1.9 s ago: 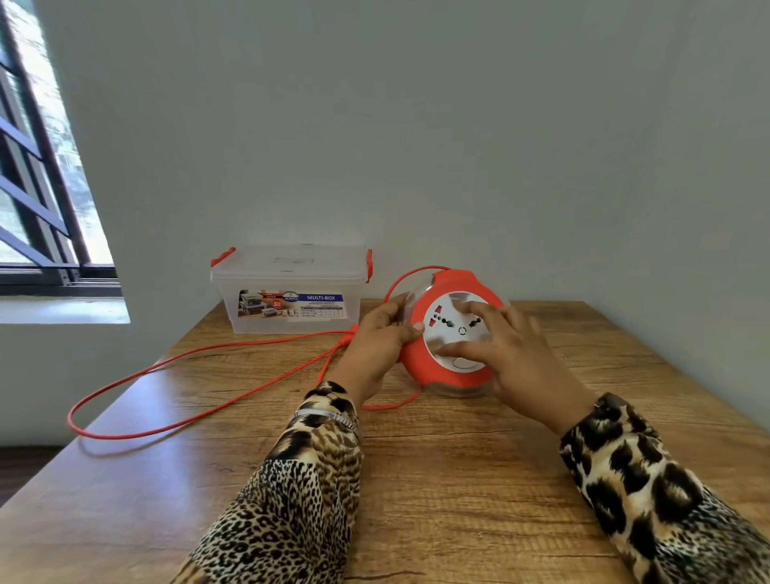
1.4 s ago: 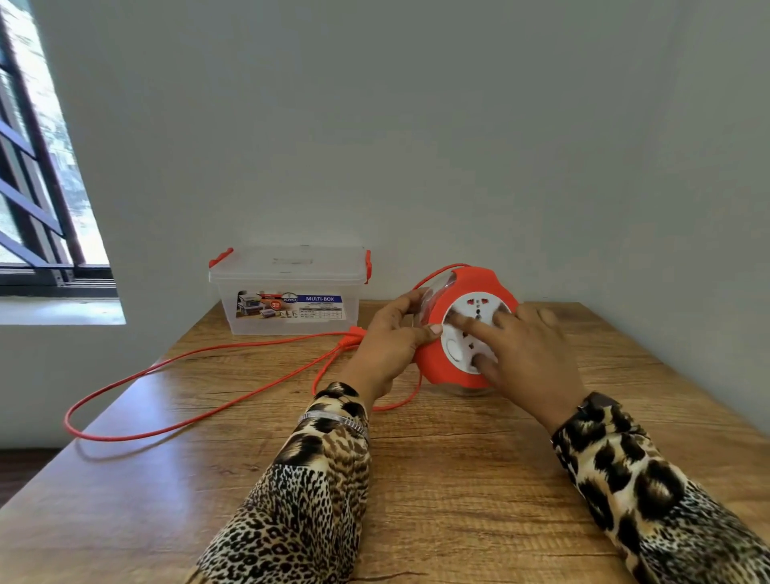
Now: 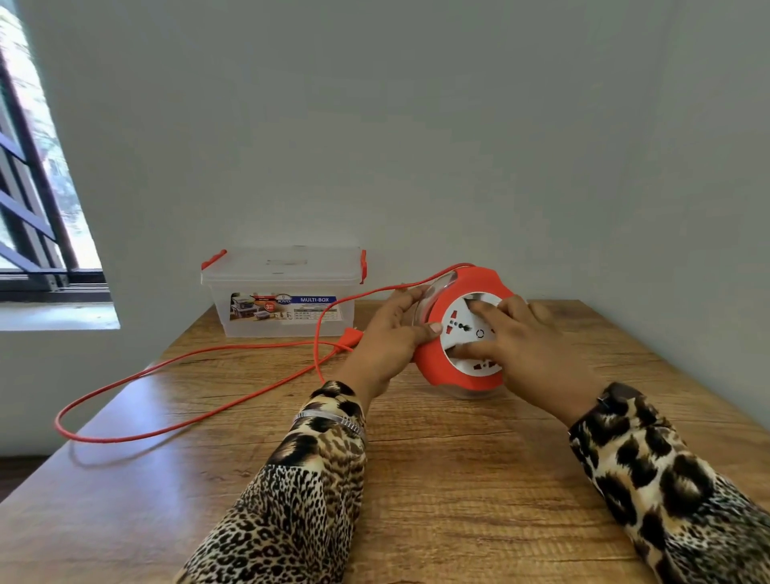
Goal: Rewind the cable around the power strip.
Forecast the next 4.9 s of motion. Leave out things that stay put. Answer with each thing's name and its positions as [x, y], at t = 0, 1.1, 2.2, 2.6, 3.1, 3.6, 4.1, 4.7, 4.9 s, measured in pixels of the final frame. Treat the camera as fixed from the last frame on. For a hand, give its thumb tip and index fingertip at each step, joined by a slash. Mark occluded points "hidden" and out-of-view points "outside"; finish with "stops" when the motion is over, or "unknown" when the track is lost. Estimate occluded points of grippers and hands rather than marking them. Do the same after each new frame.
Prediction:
red and white power strip reel with cable: [472, 330] [489, 324] [484, 297] [467, 332] [467, 329] [485, 330] [473, 329] stops
left hand: [440, 324]/[432, 286] [459, 337]/[442, 298] [460, 322]/[442, 297] [434, 322]/[437, 306] [435, 321]/[434, 303] [454, 338]/[441, 320] [435, 326]/[429, 301] [431, 323]/[424, 299] [433, 321]/[422, 297]
right hand: [492, 366]/[451, 345] [488, 325]/[503, 295] [491, 289]/[483, 300] [506, 361]/[456, 332] [473, 356]/[433, 314] [458, 319]/[497, 299] [493, 335]/[507, 315] [498, 346]/[436, 339] [498, 347]/[442, 340]

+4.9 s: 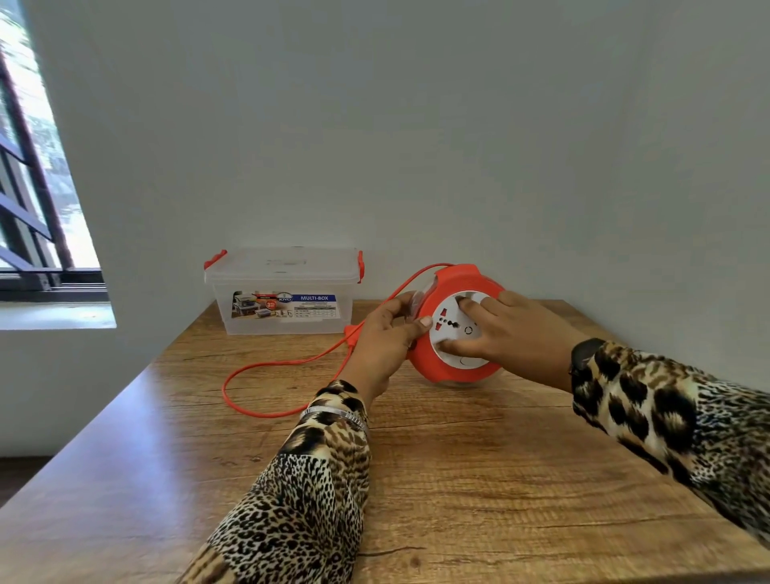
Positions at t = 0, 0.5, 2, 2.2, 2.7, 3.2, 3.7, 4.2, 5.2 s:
left hand: [429, 317]/[418, 296] [439, 332]/[424, 310] [434, 319]/[423, 295] [438, 325]/[426, 300] [445, 336]/[426, 310] [429, 321]/[430, 298] [432, 321]/[426, 296] [438, 328]/[427, 303] [424, 328]/[421, 328]
right hand: [488, 341]/[437, 335] [453, 333]/[471, 290] [465, 352]/[441, 304] [451, 340]/[464, 292] [466, 309]/[465, 319] [513, 349]/[463, 339] [502, 342]/[447, 332] [457, 350]/[463, 299] [449, 341]/[459, 319]

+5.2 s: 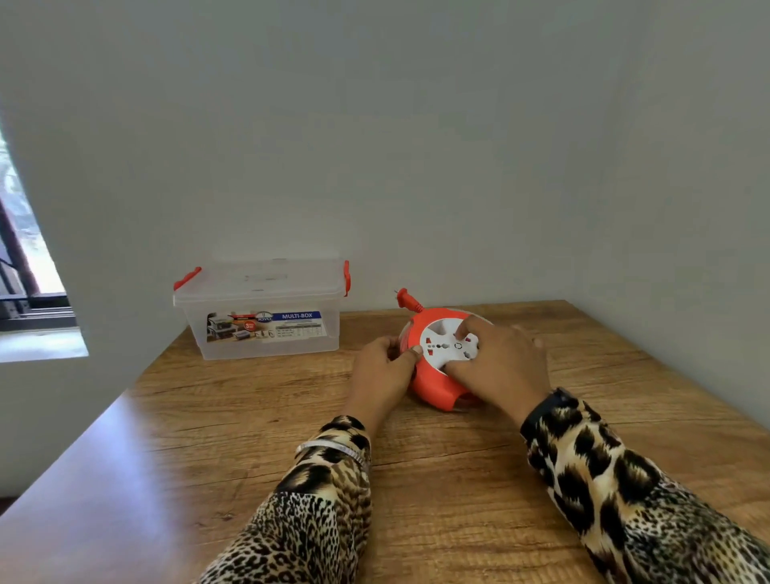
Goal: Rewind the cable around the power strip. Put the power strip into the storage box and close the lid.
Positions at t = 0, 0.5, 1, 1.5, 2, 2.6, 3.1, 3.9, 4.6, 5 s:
red and white power strip reel with cable: [448, 355] [453, 341] [433, 321] [433, 321] [433, 321] [433, 321] [433, 321] [433, 321] [461, 356] [458, 274]
clear plastic storage box lid: [263, 281] [263, 281] [263, 281] [263, 281] [247, 332] [262, 363] [256, 330] [529, 284] [592, 367] [592, 367]
left hand: [418, 345]/[414, 344] [422, 353]/[408, 354] [308, 276]/[307, 274] [202, 271]/[191, 285] [139, 299]/[140, 319] [142, 338]/[156, 346] [157, 327]/[166, 334] [429, 277]/[429, 272] [436, 348]/[427, 356] [418, 248]/[412, 282]
right hand: [446, 358]/[455, 333] [443, 356]/[450, 345] [358, 271]/[368, 266] [318, 273]/[344, 264] [342, 289]/[345, 303] [288, 284]/[317, 294] [286, 225]/[301, 228] [548, 247]/[533, 248] [491, 345]/[502, 347] [481, 276]/[499, 270]

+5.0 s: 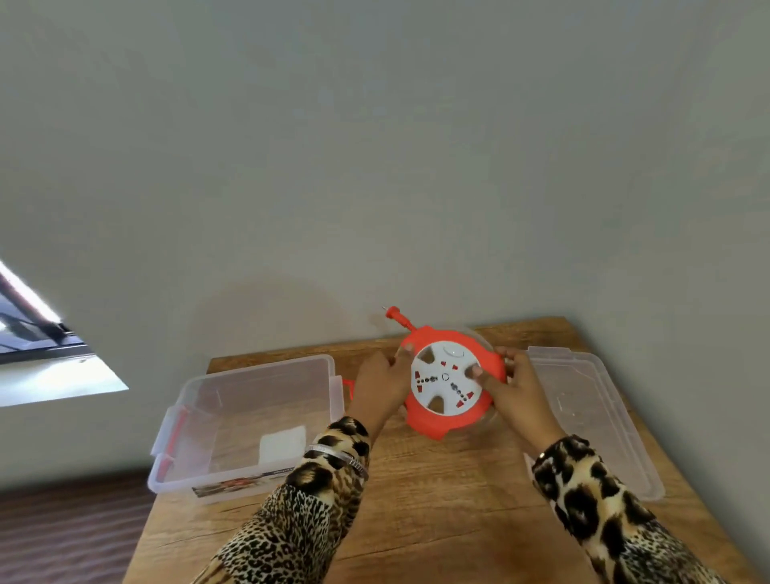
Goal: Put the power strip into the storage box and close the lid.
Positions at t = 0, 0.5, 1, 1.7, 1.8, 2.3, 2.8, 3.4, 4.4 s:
red and white power strip reel with cable: [448, 380] [272, 385] [256, 420] stops
clear plastic storage box lid: [590, 418] [590, 418] [590, 418] [590, 418] [590, 418] [571, 418] [404, 305] [273, 405] [254, 413]
left hand: [410, 342]/[405, 375] [139, 357]/[157, 375] [174, 410]/[181, 379] [270, 383]/[281, 362] [322, 386]/[333, 370] [447, 426]/[460, 409] [284, 285]/[273, 282] [177, 407]/[169, 398] [157, 417]/[162, 412]
right hand: [471, 368]/[490, 351] [282, 355]/[278, 319] [259, 391]/[261, 360] [354, 373]/[355, 358] [415, 386]/[422, 367] [530, 466]/[532, 456] [438, 260]/[433, 276] [309, 326]/[323, 345] [293, 350]/[309, 346]

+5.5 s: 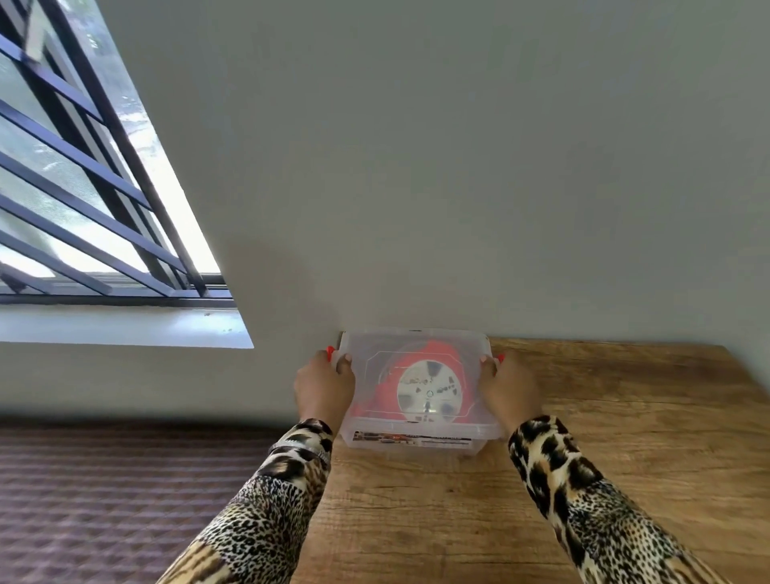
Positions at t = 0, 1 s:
clear plastic storage box lid: [419, 380] [427, 329]
left hand: [341, 352]/[331, 355] [386, 267]/[368, 226]
right hand: [488, 354]/[495, 370] [480, 272]/[503, 240]

